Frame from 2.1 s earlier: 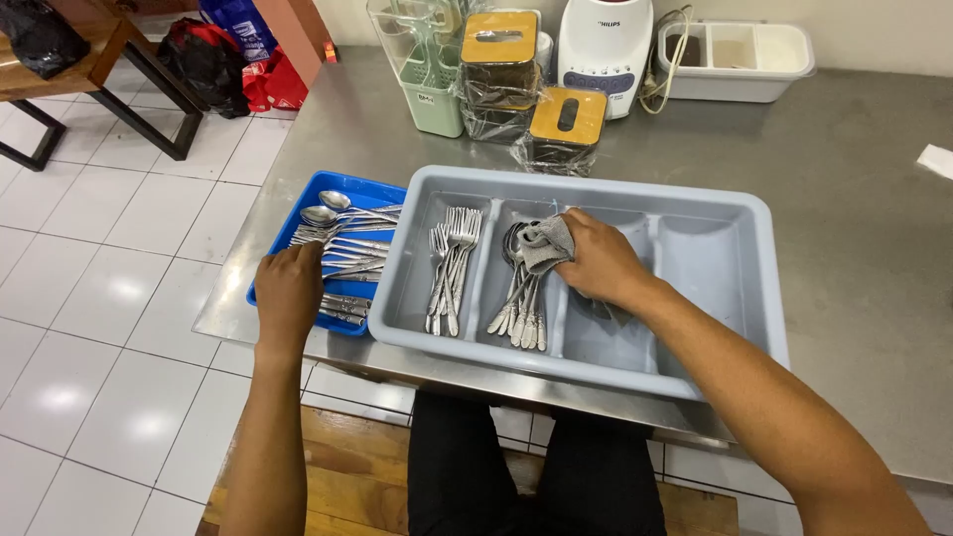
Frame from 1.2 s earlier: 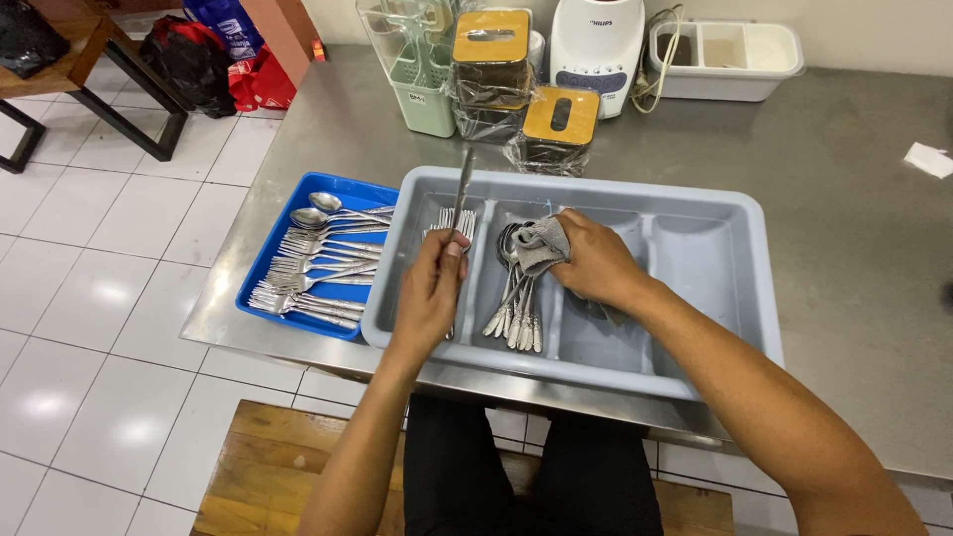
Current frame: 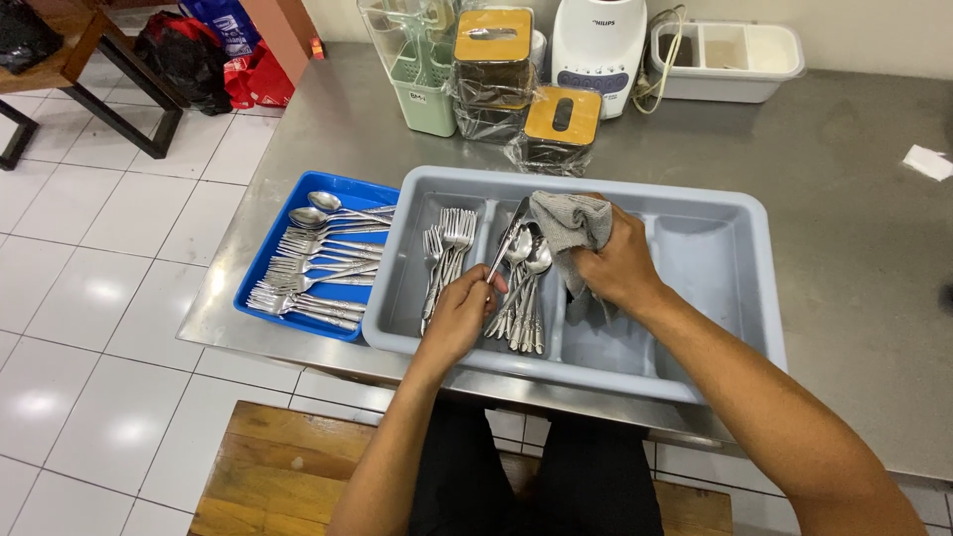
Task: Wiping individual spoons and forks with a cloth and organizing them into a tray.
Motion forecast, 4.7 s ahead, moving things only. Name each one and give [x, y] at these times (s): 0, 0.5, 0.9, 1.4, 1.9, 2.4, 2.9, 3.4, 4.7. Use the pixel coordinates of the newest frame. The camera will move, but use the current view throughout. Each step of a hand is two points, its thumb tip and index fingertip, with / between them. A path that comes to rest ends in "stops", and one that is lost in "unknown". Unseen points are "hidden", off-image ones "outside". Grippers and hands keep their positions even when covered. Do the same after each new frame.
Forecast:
grey cloth: [570, 228] [578, 226] [574, 230] [567, 236] [553, 253] [559, 241] [521, 300] [548, 254] [579, 219]
steel fork: [503, 250] [510, 253] [510, 261] [510, 260] [509, 261] [512, 268] [516, 250] [513, 268] [527, 259]
left hand: [486, 288]/[505, 296] [488, 295]/[510, 303] [492, 303]/[515, 307] [515, 304]/[508, 308] [515, 301]/[507, 305] [517, 312]/[506, 311] [502, 315]/[503, 298] [517, 313]/[510, 309] [522, 314]/[515, 313]
right hand: [573, 239]/[568, 219] [579, 227]/[568, 205] [578, 234]/[562, 202] [566, 245]/[545, 208] [564, 262]/[541, 232] [569, 255]/[550, 217] [533, 306]/[513, 274] [562, 272]/[548, 235] [582, 237]/[576, 200]

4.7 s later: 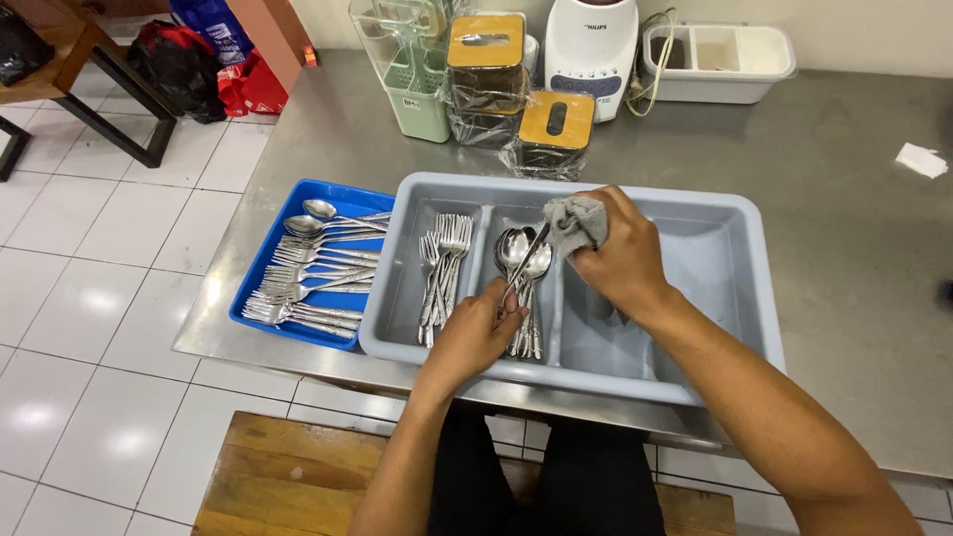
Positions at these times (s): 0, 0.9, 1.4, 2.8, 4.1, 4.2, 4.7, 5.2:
grey cloth: [575, 223] [528, 271] [518, 293] [528, 281] [539, 259] [560, 236] [573, 234] [563, 250]
right hand: [579, 241]/[572, 204] [535, 282]/[522, 250] [532, 301]/[515, 272] [534, 294]/[522, 263] [539, 279]/[532, 240] [557, 258]/[559, 216] [560, 249]/[558, 221] [544, 257]/[542, 232]

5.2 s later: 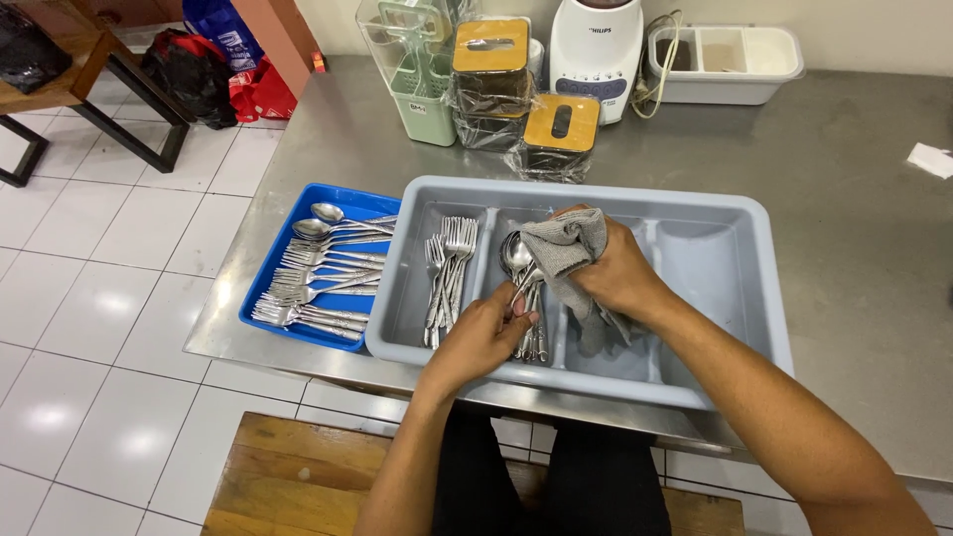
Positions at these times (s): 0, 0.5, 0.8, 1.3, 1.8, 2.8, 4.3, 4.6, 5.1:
grey cloth: [566, 252] [573, 245] [580, 239] [577, 240] [547, 264] [583, 240] [539, 273] [565, 242] [572, 233]
steel fork: [526, 277] [528, 270] [525, 270] [522, 265] [519, 268] [525, 270] [524, 256] [524, 273] [527, 274]
left hand: [529, 324]/[521, 321] [517, 287]/[529, 322] [510, 289]/[524, 319] [511, 297]/[517, 310] [517, 299]/[516, 319] [522, 298]/[511, 319] [512, 298]/[519, 310] stops
right hand: [546, 259]/[545, 234] [557, 255]/[556, 231] [563, 246]/[556, 222] [558, 245]/[563, 223] [546, 279]/[537, 248] [565, 244]/[562, 213] [538, 284]/[533, 253] [567, 257]/[557, 223] [575, 253]/[566, 214]

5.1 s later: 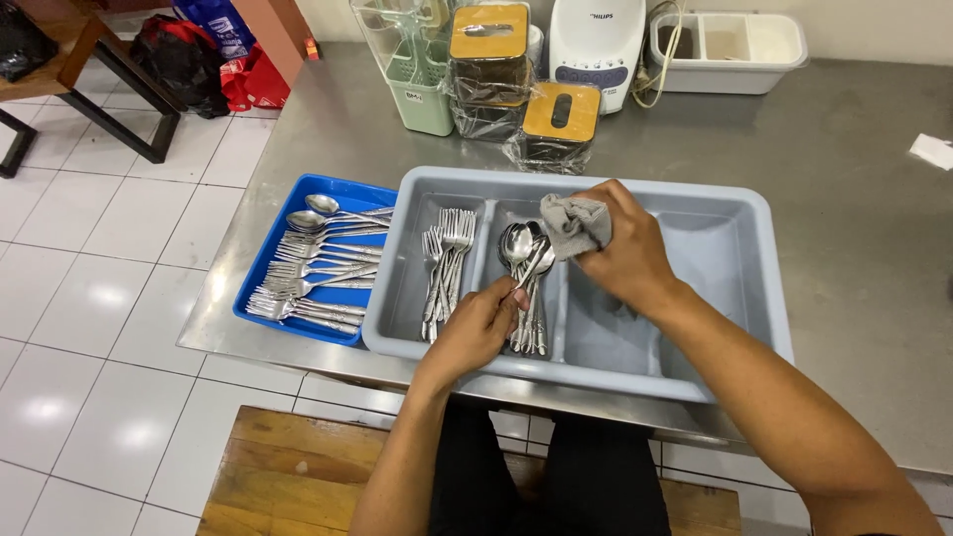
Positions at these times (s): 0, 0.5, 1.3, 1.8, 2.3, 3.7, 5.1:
grey cloth: [575, 225] [558, 237] [572, 224] [570, 225] [554, 242] [570, 225] [553, 247]
right hand: [578, 245]/[569, 205] [567, 261]/[556, 216] [576, 246]/[567, 205] [578, 247]/[568, 205] [567, 265]/[556, 218] [576, 251]/[567, 208] [564, 276]/[552, 230]

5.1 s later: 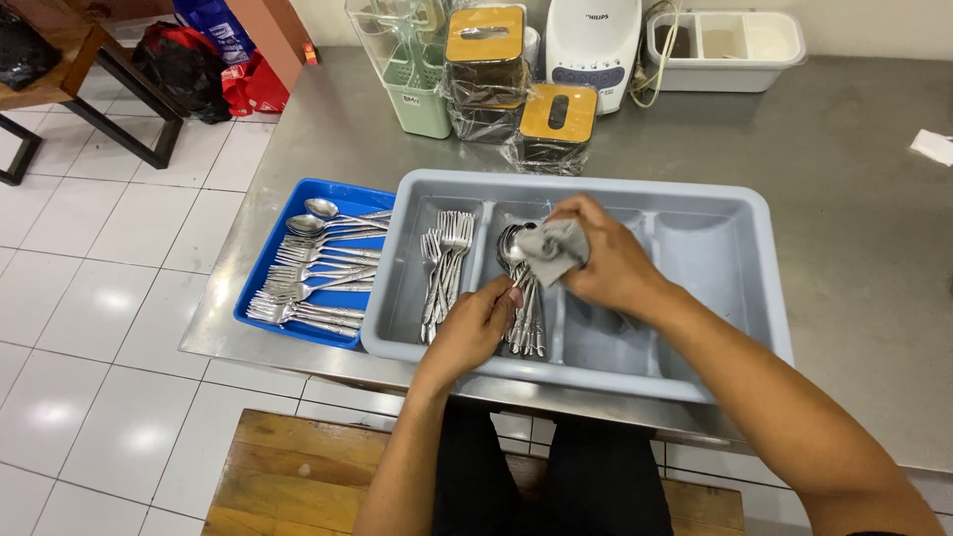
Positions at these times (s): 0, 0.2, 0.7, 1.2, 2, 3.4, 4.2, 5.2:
grey cloth: [551, 249] [567, 237] [582, 243] [543, 294] [521, 279] [540, 247] [524, 273] [531, 256]
steel fork: [521, 274] [526, 271] [488, 258] [458, 244] [512, 262] [515, 273] stops
left hand: [512, 298]/[520, 308] [513, 298]/[522, 311] [487, 278]/[498, 246] [460, 260]/[486, 268] [503, 289]/[516, 301] [505, 298]/[520, 313] stops
right hand: [563, 278]/[549, 232] [576, 261]/[554, 223] [558, 231]/[551, 207] [527, 309]/[506, 288] [527, 288]/[517, 259] [557, 266]/[545, 226] [548, 292]/[525, 253] [550, 284]/[538, 235]

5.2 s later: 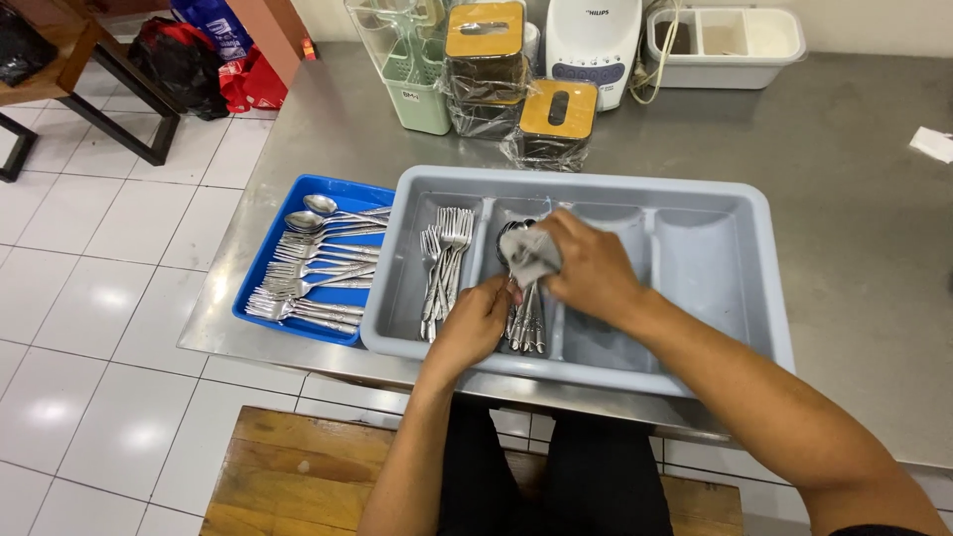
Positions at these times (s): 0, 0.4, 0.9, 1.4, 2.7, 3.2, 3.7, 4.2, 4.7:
grey cloth: [530, 253] [524, 266] [522, 267] [523, 271] [543, 238] [535, 246] stops
right hand: [549, 281]/[537, 231] [546, 284]/[527, 247] [548, 286]/[525, 246] [548, 288]/[524, 250] [561, 264]/[550, 222] [552, 269]/[540, 225] stops

